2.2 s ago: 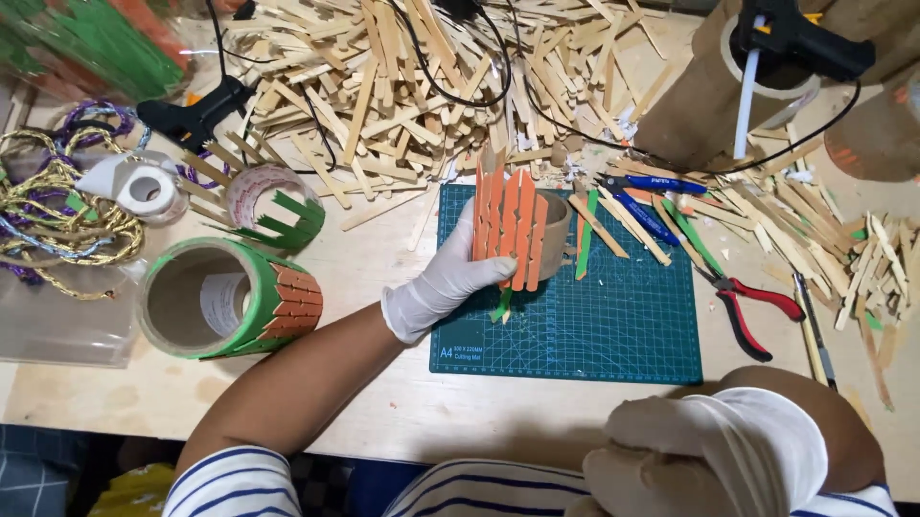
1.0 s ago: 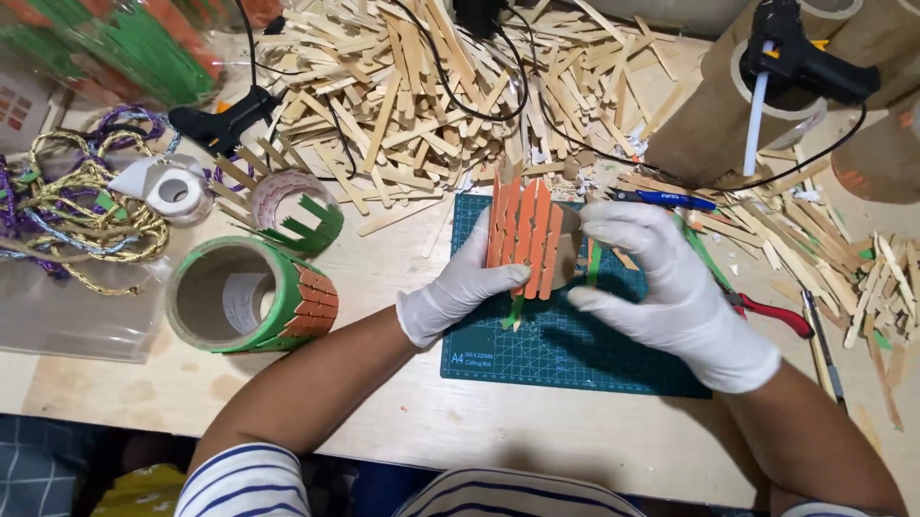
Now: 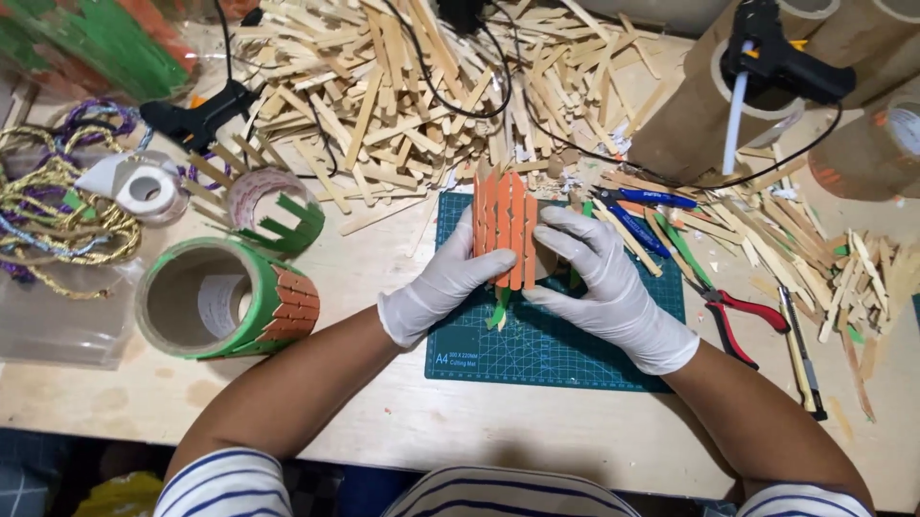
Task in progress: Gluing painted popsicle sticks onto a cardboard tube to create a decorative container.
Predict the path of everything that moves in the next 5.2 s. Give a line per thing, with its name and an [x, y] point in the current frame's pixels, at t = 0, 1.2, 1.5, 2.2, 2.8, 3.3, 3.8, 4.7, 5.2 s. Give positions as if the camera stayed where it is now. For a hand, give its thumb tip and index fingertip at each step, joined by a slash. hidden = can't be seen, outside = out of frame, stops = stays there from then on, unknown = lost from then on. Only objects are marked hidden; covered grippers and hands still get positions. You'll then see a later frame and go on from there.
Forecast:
cardboard tube with orange popsicle sticks: [515, 230] [511, 237] [509, 226] [511, 232] [508, 230] [505, 223] [567, 315] [565, 327] [565, 324]
black hot glue gun with glue stick: [783, 60] [783, 60] [783, 60] [768, 51] [775, 135] [616, 275] [701, 235] [648, 277] hidden
left hand: [520, 254]/[502, 189] [531, 280]/[505, 189] [526, 275]/[500, 192] [519, 274]/[502, 191] [519, 275]/[497, 194] [516, 281]/[490, 203] [557, 374]/[555, 261] [545, 365]/[545, 266] unknown
right hand: [521, 290]/[533, 228] [522, 294]/[533, 232] [556, 296]/[544, 229] [787, 91]/[781, 9] [768, 185]/[766, 111] [599, 312]/[590, 276] [656, 259]/[674, 268] [646, 281]/[631, 266] unknown

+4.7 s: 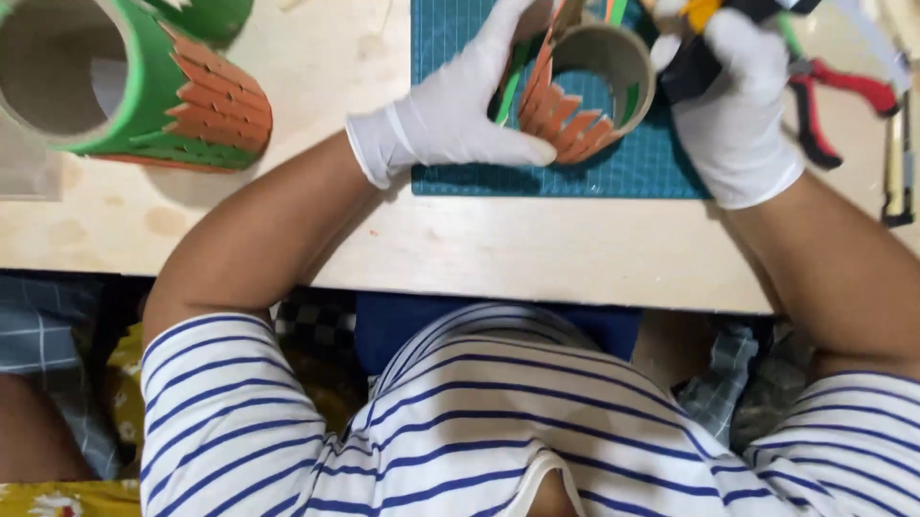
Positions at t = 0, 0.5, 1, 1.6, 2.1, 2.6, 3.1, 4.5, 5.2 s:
cardboard tube with orange popsicle sticks: [585, 92] [586, 86] [587, 79] [587, 73] [587, 79] [581, 62] outside outside outside
black hot glue gun with glue stick: [716, 22] hidden hidden [699, 34] outside outside [713, 21] [681, 55] [652, 67]

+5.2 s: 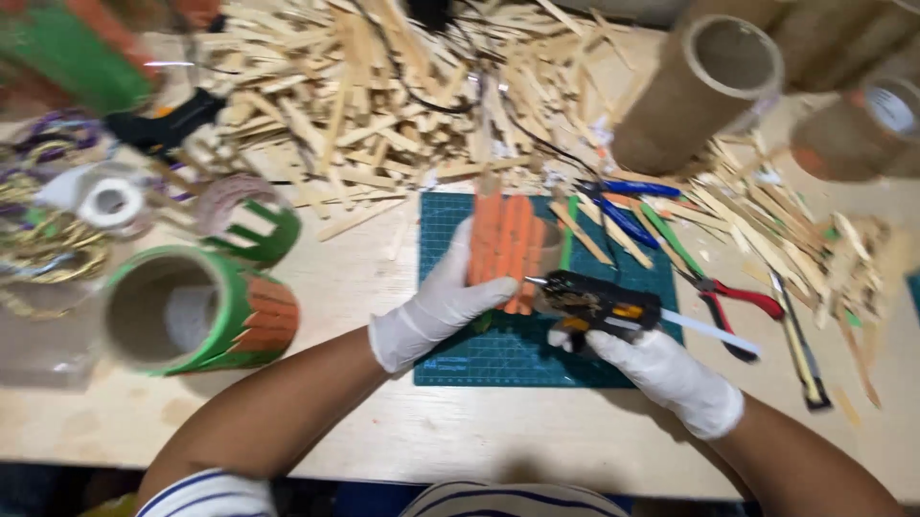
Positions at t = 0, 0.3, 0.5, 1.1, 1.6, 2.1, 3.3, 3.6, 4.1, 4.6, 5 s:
black hot glue gun with glue stick: [599, 304] [606, 301] [613, 296] [611, 305] [604, 312] [606, 314] [610, 314] [611, 315] [612, 317] [584, 351] [591, 346]
left hand: [525, 288]/[511, 210] [506, 287]/[499, 218] [505, 281]/[493, 208] [505, 281]/[492, 213] [515, 291]/[498, 215] [517, 292]/[501, 214] [502, 282]/[497, 212] [494, 275]/[490, 213] [497, 277]/[492, 212] [509, 283]/[494, 207] [510, 282]/[493, 207]
right hand: [586, 334]/[560, 311] [592, 334]/[567, 308] [599, 336]/[589, 312] [599, 336]/[590, 298] [591, 347]/[563, 316] [596, 347]/[563, 317] [597, 344]/[587, 311] [597, 343]/[590, 310] [599, 336]/[593, 311] [574, 380]/[559, 349] [577, 372]/[559, 342]

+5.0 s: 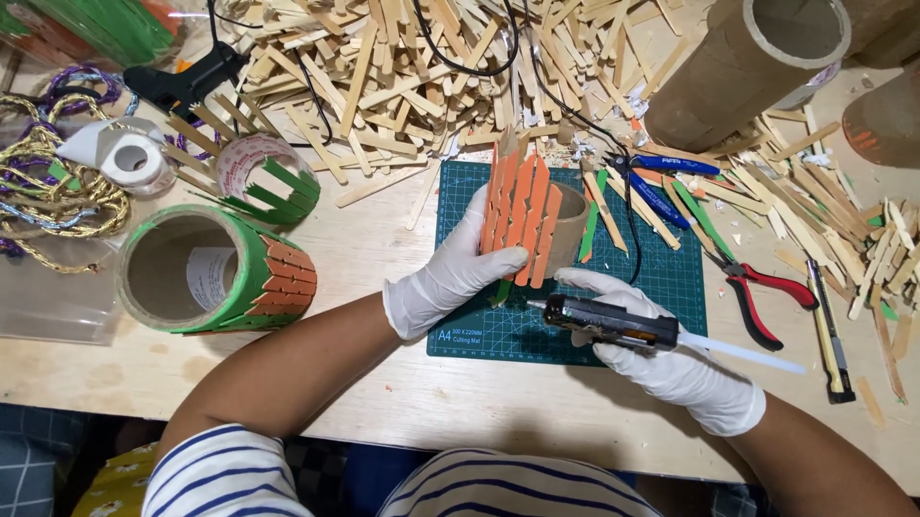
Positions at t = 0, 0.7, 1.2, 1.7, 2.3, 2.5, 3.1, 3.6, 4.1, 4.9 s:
black hot glue gun with glue stick: [611, 323] [627, 311] [626, 310] [622, 299] [623, 297] [659, 282] [654, 297] [643, 286] [638, 288] [627, 289]
left hand: [531, 253]/[517, 175] [537, 260]/[523, 175] [537, 259]/[523, 175] [546, 263]/[528, 174] [541, 256]/[524, 172] [547, 271]/[533, 180] [540, 284]/[525, 173] [538, 261]/[517, 171] [529, 259]/[509, 173] [530, 263]/[511, 176]
right hand: [595, 348]/[577, 317] [595, 336]/[576, 285] [599, 338]/[573, 286] [592, 330]/[575, 276] [593, 327]/[576, 281] [613, 310]/[602, 258] [629, 326]/[592, 319] [620, 321]/[590, 280] [618, 315]/[612, 272] [607, 307]/[605, 283]

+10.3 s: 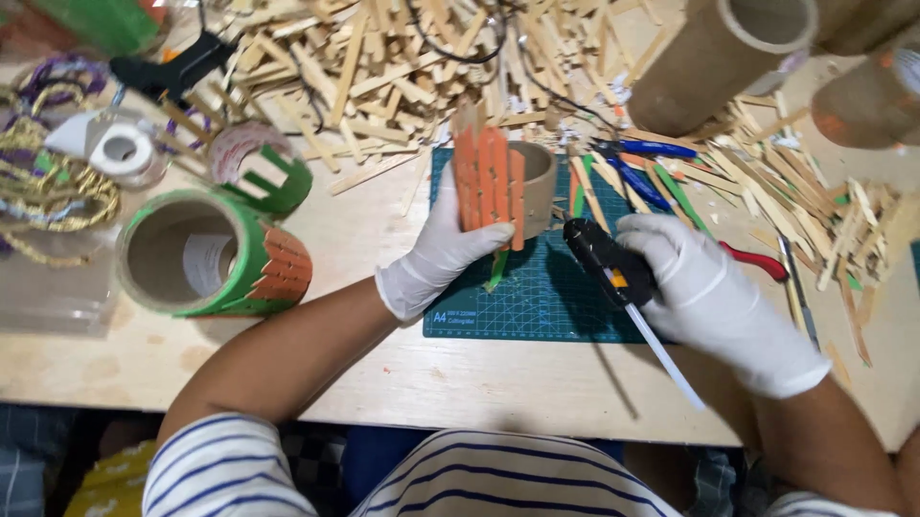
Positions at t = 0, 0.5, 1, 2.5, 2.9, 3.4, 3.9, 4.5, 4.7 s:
cardboard tube with orange popsicle sticks: [502, 187] [490, 180] [489, 170] [476, 171] [478, 170] stops
black hot glue gun with glue stick: [607, 261] outside [787, 22] stops
left hand: [509, 225]/[480, 140] [495, 214]/[486, 156] [501, 196]/[470, 135] [491, 201]/[467, 148] [483, 206]/[469, 156] [482, 210]/[468, 150] [485, 210]/[474, 155] [497, 208]/[477, 151] [498, 210]/[476, 152]
right hand: [630, 274]/[621, 238] [799, 17]/outside [750, 144]/[744, 114] [592, 220]/[615, 202] [620, 203]/[605, 175] [631, 198]/[613, 174] [614, 180]/[618, 185] [620, 241]/[641, 231] [607, 235]/[625, 235]

